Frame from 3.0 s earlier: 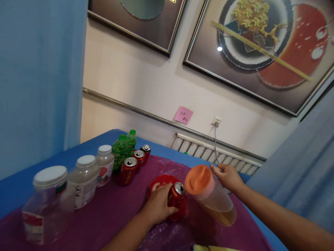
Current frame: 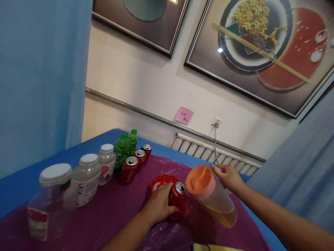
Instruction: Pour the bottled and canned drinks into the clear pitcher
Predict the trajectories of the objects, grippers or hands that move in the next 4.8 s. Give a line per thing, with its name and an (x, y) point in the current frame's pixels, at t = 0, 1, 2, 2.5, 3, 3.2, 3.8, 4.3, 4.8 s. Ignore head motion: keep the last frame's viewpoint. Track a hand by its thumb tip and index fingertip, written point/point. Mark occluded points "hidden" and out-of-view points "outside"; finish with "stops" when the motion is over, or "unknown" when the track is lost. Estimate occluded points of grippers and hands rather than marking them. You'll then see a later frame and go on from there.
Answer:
clear pitcher with orange lid: (212, 197) (211, 196) (211, 197) (211, 197) (211, 198) (211, 198) (210, 198) (205, 193) (209, 194)
red drink can: (177, 195) (177, 195) (177, 195) (177, 196) (178, 196) (178, 196) (177, 196) (173, 189) (168, 186)
right hand: (211, 166)/(222, 176) (211, 166)/(222, 176) (210, 166)/(221, 176) (210, 166)/(221, 176) (210, 167)/(221, 176) (210, 167)/(221, 176) (210, 168)/(221, 179) (224, 173)/(225, 186) (233, 180)/(230, 190)

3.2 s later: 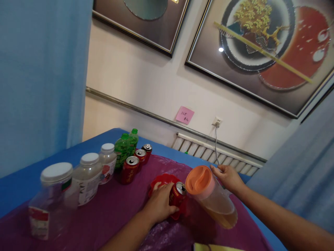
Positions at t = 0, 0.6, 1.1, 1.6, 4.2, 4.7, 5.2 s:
red drink can: (178, 195) (178, 195) (173, 188) (169, 185) (242, 194) stops
left hand: (178, 213)/(177, 187) (178, 212)/(177, 187) (177, 199)/(174, 179) (178, 193)/(174, 175) unknown
right hand: (210, 167)/(222, 176) (210, 167)/(222, 179) (224, 173)/(226, 185) (234, 180)/(231, 190) (238, 188)/(246, 189) unknown

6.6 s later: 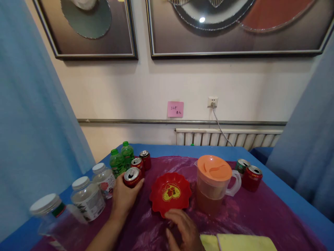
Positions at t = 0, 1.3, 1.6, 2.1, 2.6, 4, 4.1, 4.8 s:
clear pitcher with orange lid: (212, 185) (212, 185) (212, 185) (210, 183) (205, 181) (193, 184) stops
red drink can: (133, 181) (168, 179) (165, 180) (165, 183) (165, 186) (165, 190) stops
left hand: (141, 176)/(129, 172) (171, 187)/(168, 171) (169, 187)/(163, 173) (169, 190)/(165, 176) (170, 195)/(166, 178) (171, 201)/(169, 181) stops
right hand: (169, 233)/(163, 223) (181, 218)/(184, 198) (230, 194)/(232, 182) (232, 168)/(235, 181) (218, 157)/(227, 170) (191, 156)/(207, 163) stops

